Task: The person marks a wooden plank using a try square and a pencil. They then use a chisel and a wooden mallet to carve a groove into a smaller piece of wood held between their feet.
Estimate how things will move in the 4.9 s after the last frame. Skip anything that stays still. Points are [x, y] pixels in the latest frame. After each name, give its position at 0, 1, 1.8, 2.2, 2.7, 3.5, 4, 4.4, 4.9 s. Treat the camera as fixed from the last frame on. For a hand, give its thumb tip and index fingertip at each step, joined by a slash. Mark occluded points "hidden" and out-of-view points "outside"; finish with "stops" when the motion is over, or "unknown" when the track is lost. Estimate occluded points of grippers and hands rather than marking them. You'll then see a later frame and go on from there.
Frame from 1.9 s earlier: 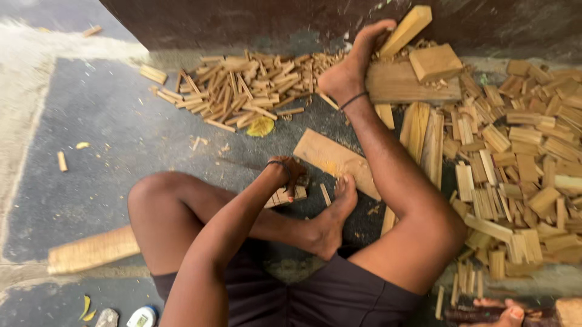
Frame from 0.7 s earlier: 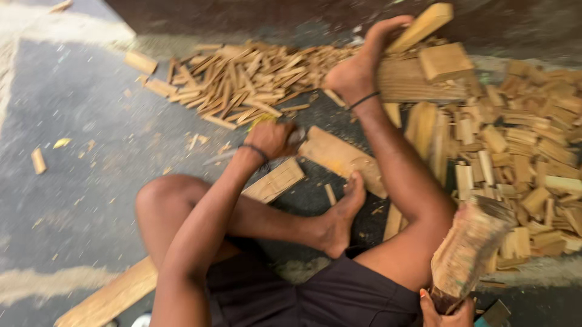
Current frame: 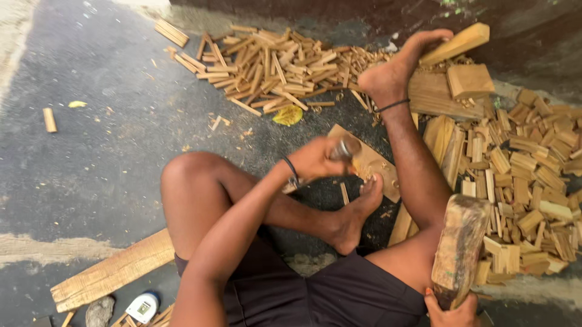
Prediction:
chisel with a round wooden handle: [340, 152] [319, 149] [328, 151] [350, 170] [339, 166] [339, 151] [303, 138] [318, 145] [333, 163]
wooden mallet with a dark handle: [457, 254] [452, 248] [446, 238] [467, 250] [517, 267] [560, 242] [413, 186] [461, 207] [454, 204]
left hand: [348, 172]/[348, 156] [340, 161]/[328, 147] [339, 169]/[342, 153] [356, 187]/[352, 165] [342, 185]/[345, 168] [345, 173]/[341, 156] [322, 148]/[317, 130] [334, 164]/[325, 147] [346, 182]/[342, 161]
right hand: [426, 292]/[460, 289] [429, 289]/[452, 286] [429, 282]/[453, 281] [432, 285]/[451, 282] [378, 106]/[422, 87] [357, 69]/[417, 36] [385, 234]/[399, 228] [412, 246]/[427, 236] [410, 243]/[422, 235]

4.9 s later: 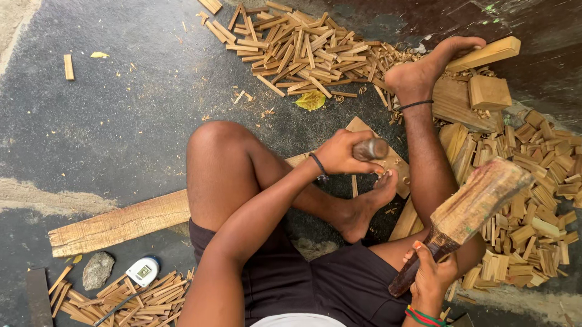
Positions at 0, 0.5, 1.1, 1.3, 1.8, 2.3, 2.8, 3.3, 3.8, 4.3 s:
chisel with a round wooden handle: [367, 151] [355, 115] [367, 144] [365, 140] [344, 123] [354, 146] [354, 141] [358, 154] [359, 132] [354, 147]
wooden mallet with a dark handle: [469, 211] [482, 218] outside [417, 154] [435, 191] [481, 222] [464, 205] [523, 216] outside [402, 161]
left hand: [379, 172]/[376, 150] [362, 130]/[364, 125] [369, 162]/[367, 149] [368, 162]/[373, 145] [359, 141]/[351, 130] [366, 166]/[359, 151] [364, 160]/[361, 145] [363, 169]/[368, 148] [372, 157]/[366, 141] [362, 167]/[363, 149]
right hand: [418, 241]/[431, 235] [417, 182]/[456, 180] [426, 35]/[452, 63] [404, 170]/[444, 153] [399, 234]/[407, 233] [423, 244]/[434, 242] [412, 240]/[421, 234] [397, 40]/[459, 9] [406, 59]/[473, 53] [401, 211]/[426, 200]

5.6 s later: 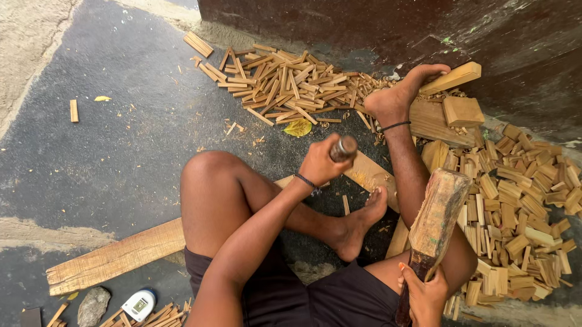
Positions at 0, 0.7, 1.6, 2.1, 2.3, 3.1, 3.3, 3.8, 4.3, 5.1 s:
chisel with a round wooden handle: [341, 151] [364, 175] [369, 179] [339, 150] [343, 158] [320, 136] [351, 160] [367, 167] [359, 171] [360, 168]
wooden mallet with a dark handle: [436, 223] [538, 294] [424, 187] [498, 250] [498, 260] [515, 261] [551, 290] [492, 235] [444, 191] [413, 182]
left hand: [355, 159]/[348, 147] [365, 190]/[365, 173] [368, 189]/[374, 168] [350, 165]/[347, 152] [354, 170]/[350, 158] [340, 142]/[333, 137] [357, 176]/[358, 163] [371, 185]/[366, 167] [361, 189]/[362, 169] [366, 184]/[364, 168]
right hand: [382, 87]/[441, 66] [383, 88]/[439, 80] [399, 229]/[417, 217] [437, 274]/[452, 268] [437, 284]/[450, 277] [389, 92]/[447, 71] [389, 88]/[445, 66] [382, 86]/[440, 67] [405, 246]/[417, 243] [408, 240]/[426, 228]

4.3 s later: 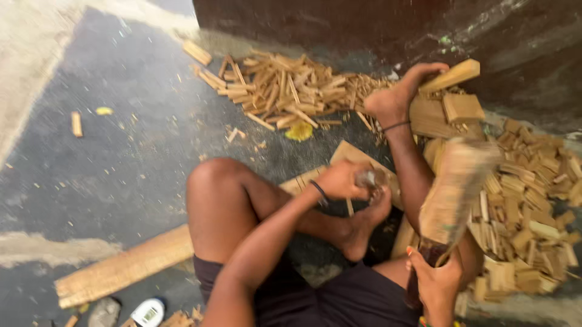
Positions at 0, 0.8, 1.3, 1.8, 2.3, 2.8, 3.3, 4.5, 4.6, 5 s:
chisel with a round wooden handle: [366, 180] [368, 177] [354, 174] [362, 178] [353, 174] [349, 174] [364, 190] [345, 174] [354, 189] [329, 162]
wooden mallet with a dark handle: [451, 200] [420, 191] [414, 225] [396, 222] [398, 223] [399, 224] [397, 228] [392, 182] [408, 188] [521, 208]
left hand: [368, 197]/[369, 178] [373, 192]/[371, 176] [362, 188]/[360, 173] [363, 192]/[365, 177] [362, 189]/[358, 173] [360, 187]/[354, 177] [365, 206]/[372, 197] [355, 195]/[358, 182] [356, 203]/[359, 189] [339, 176]/[333, 165]
right hand: [412, 255]/[425, 252] [416, 249]/[434, 237] [401, 272]/[410, 271] [391, 270]/[406, 265] [391, 269]/[402, 265] [392, 271]/[402, 270] [390, 274]/[401, 271] [405, 235]/[432, 216] [406, 243]/[431, 230] [447, 242]/[467, 240]

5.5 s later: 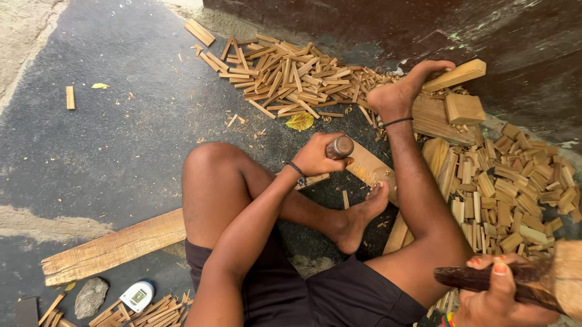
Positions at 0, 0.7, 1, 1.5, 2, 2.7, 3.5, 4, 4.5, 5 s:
chisel with a round wooden handle: [337, 149] [316, 124] [354, 157] [330, 128] [357, 151] [364, 149] [327, 158] [343, 143] [357, 152] [357, 145]
wooden mallet with a dark handle: [557, 280] [560, 282] [561, 289] [557, 299] [557, 322] [522, 250] [484, 173] [555, 287] [544, 277] [542, 259]
left hand: [350, 165]/[345, 154] [337, 129]/[329, 124] [360, 169]/[356, 153] [347, 138]/[342, 129] [360, 168]/[364, 149] [364, 166]/[371, 145] [347, 169]/[353, 154] [351, 158]/[350, 144] [361, 166]/[362, 150] [363, 159]/[363, 144]
right hand: [494, 267]/[511, 267] [391, 86]/[448, 67] [388, 85]/[443, 66] [389, 84]/[448, 63] [391, 83]/[445, 63] [384, 84]/[440, 62] [426, 233]/[441, 225] [388, 84]/[445, 65] stops

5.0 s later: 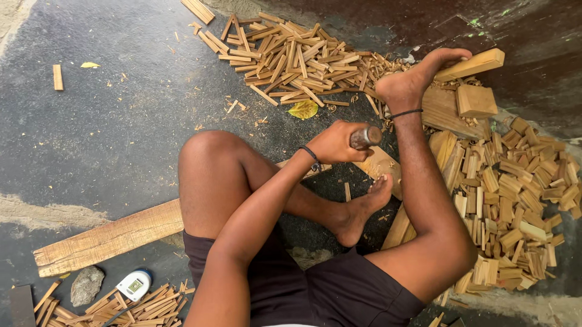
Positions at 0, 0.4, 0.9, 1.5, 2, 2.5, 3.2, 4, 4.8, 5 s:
chisel with a round wooden handle: [363, 139] [365, 137] [372, 146] [358, 141] [373, 150] [332, 100] [374, 129] [386, 154] [335, 117] [346, 131]
wooden mallet with a dark handle: [546, 266] [548, 251] [514, 186] hidden hidden hidden hidden [540, 224] [402, 211] [394, 202]
left hand: [368, 155]/[370, 139] [370, 156]/[372, 139] [372, 161]/[374, 143] [365, 155]/[364, 139] [372, 168]/[377, 153] [349, 105]/[346, 100] [380, 147]/[376, 134] [381, 171]/[384, 152] [343, 131]/[343, 118] [356, 145]/[360, 131]
right hand: [398, 70]/[463, 51] [391, 61]/[461, 43] [412, 145]/[457, 138] [400, 74]/[465, 56] [398, 71]/[461, 53] [400, 71]/[465, 54] [400, 72]/[461, 54] [485, 233]/[494, 238] [387, 250]/[398, 248] [386, 248]/[398, 244]

